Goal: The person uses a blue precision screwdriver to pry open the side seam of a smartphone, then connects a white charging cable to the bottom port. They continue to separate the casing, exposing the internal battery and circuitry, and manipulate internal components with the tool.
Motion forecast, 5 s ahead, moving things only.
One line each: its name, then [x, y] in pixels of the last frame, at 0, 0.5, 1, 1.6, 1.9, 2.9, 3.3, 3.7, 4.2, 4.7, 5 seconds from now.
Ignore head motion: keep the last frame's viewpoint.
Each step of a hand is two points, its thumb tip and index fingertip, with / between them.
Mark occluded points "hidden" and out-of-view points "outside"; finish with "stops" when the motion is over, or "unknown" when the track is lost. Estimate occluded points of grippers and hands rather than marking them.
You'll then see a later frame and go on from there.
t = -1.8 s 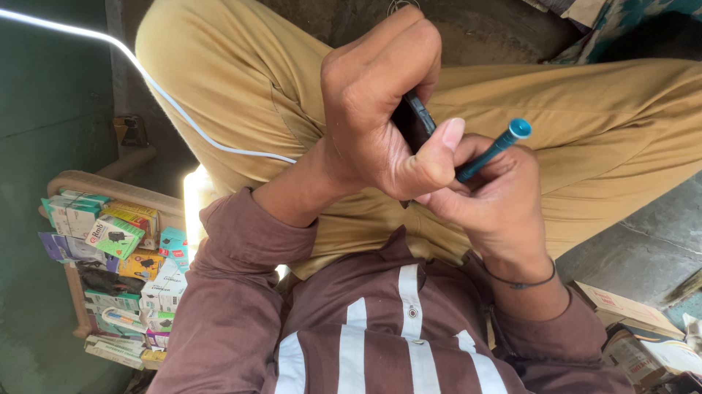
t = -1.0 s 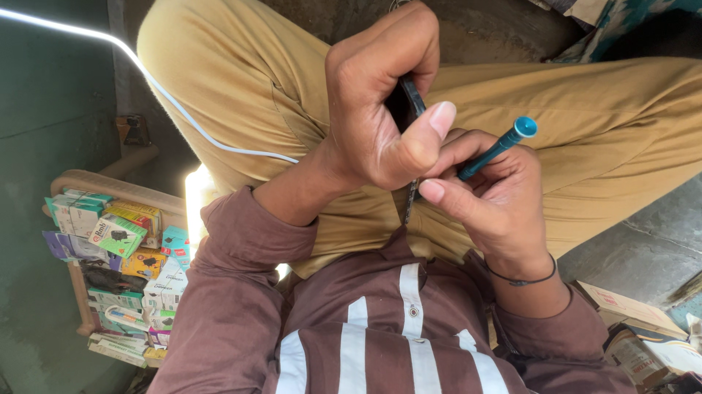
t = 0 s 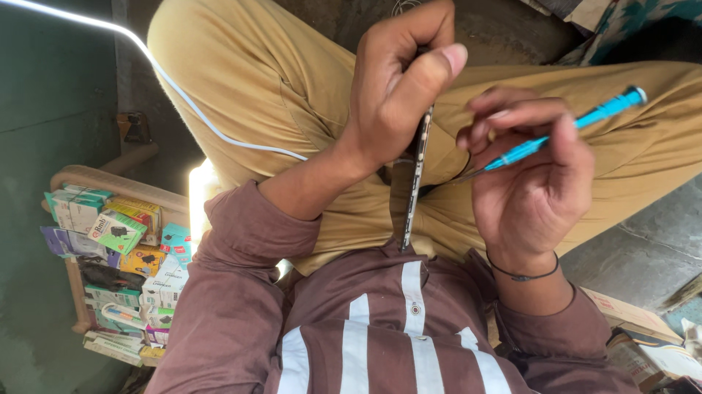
blue precision screwdriver: [543, 141] [551, 186] [526, 208] [523, 213] [523, 213] [519, 220] [514, 222] stops
right hand: [568, 123]/[504, 136] [489, 177]/[509, 163] [458, 174]/[492, 166] [458, 176]/[490, 172] [460, 179]/[493, 172] [458, 179]/[489, 175] [454, 179]/[481, 175] stops

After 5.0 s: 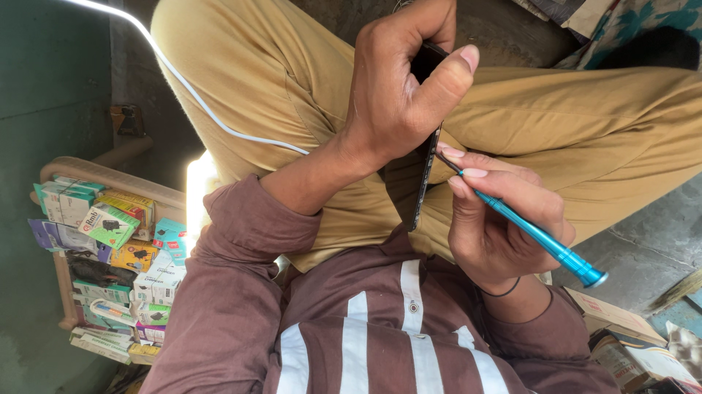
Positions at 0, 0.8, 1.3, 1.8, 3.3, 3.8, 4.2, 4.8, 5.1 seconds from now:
black smartphone: [420, 151] [420, 151] [422, 151] [423, 150] [474, 162] [540, 143] [528, 127] [531, 113] [531, 111]
blue precision screwdriver: [521, 221] [520, 220] [529, 212] [530, 211] [551, 141] [648, 123] [599, 103] [592, 98] [594, 97]
white charging cable: [171, 69] [171, 69] [171, 69] [171, 69] [171, 69] [169, 94] [181, 111] [231, 133] [230, 134]
left hand: [466, 55]/[424, 65] [467, 56]/[425, 66] [467, 57]/[431, 68] [470, 54]/[429, 70] [514, 111]/[513, 77] [354, 176]/[356, 161] [388, 181]/[388, 171] [457, 206]/[461, 199] [455, 208]/[458, 202]
right hand: [458, 177]/[490, 172] [457, 175]/[489, 171] [469, 175]/[501, 172] [473, 173]/[505, 168] [497, 143]/[510, 126] [595, 124]/[593, 103] [578, 105]/[572, 92] [579, 93]/[575, 87] [580, 93]/[574, 83]

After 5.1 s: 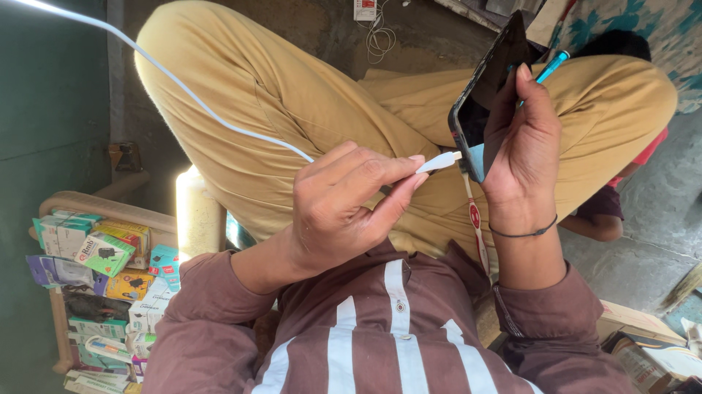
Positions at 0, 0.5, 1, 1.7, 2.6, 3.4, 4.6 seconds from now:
black smartphone: [489, 96] [489, 96] [494, 94] [491, 95] [490, 93] [519, 86] [492, 59]
blue precision screwdriver: [542, 76] [542, 76] [551, 77] [552, 76] [553, 74] [614, 80] [593, 58]
white charging cable: [197, 102] [203, 98] [212, 101] [213, 104] [213, 104] [214, 98] [188, 73]
left hand: [416, 174]/[414, 162] [415, 171]/[409, 165] [413, 173]/[405, 173] [414, 174]/[406, 178] [410, 175]/[402, 179] [407, 172]/[398, 175] [525, 96]/outside
right hand: [529, 74]/[522, 66] [529, 73]/[517, 67] [534, 73]/[521, 64] [532, 70]/[520, 60] [533, 67]/[521, 56] [584, 68]/[575, 50] [502, 76]/[536, 49]

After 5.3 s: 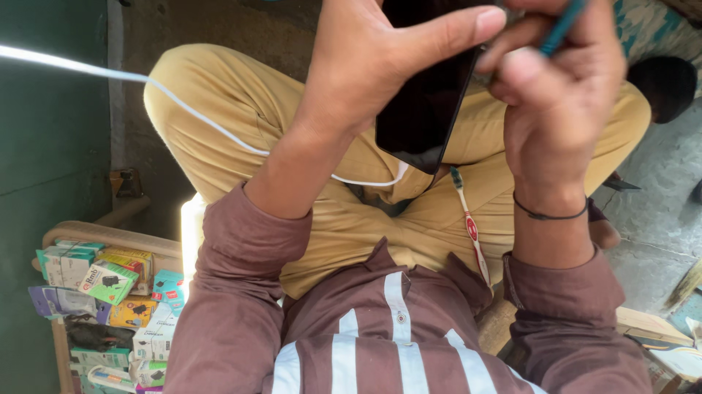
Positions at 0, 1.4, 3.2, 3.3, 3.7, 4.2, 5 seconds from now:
black smartphone: [430, 79] [424, 63] [417, 65] stops
blue precision screwdriver: [554, 38] [564, 114] [558, 120] stops
left hand: [487, 24]/[467, 8] [464, 10]/outside [460, 16]/outside stops
right hand: [531, 48]/[530, 31] [505, 96]/[532, 94] [494, 95]/[524, 96] [494, 94]/[525, 95] [495, 93]/[525, 97] [494, 92]/[524, 96] [501, 96]/[526, 97]

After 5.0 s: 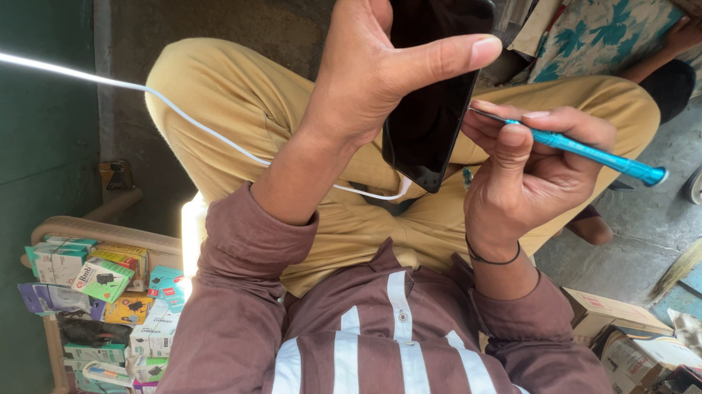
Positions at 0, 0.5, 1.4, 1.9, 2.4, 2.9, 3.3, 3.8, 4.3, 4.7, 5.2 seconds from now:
blue precision screwdriver: [569, 144] [570, 146] [570, 146] [573, 147] [555, 161] [557, 159] [559, 154] [559, 150] stops
left hand: [480, 48]/[456, 23] [481, 49]/[456, 28] [481, 46]/[454, 29] [480, 51]/[455, 26] [465, 38]/[458, 11] [465, 40]/[453, 27] [464, 36]/[450, 23] [465, 37]/[451, 24] [466, 39]/[449, 28] [467, 40]/[445, 31] [467, 40]/[444, 33]
right hand: [514, 123]/[537, 123] [514, 123]/[538, 123] [510, 120]/[536, 123] [517, 123]/[541, 123] [505, 137]/[533, 134] [505, 138]/[533, 132] [504, 130]/[532, 127] stops

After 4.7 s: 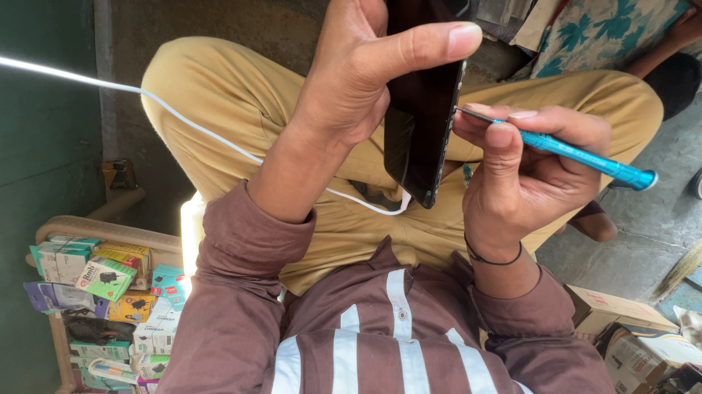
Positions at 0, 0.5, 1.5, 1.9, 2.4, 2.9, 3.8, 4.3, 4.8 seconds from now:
left hand: [461, 39]/[439, 29] [461, 39]/[438, 32] [461, 42]/[433, 41] [459, 42]/[433, 42] [461, 42]/[434, 44] [460, 43]/[433, 41] stops

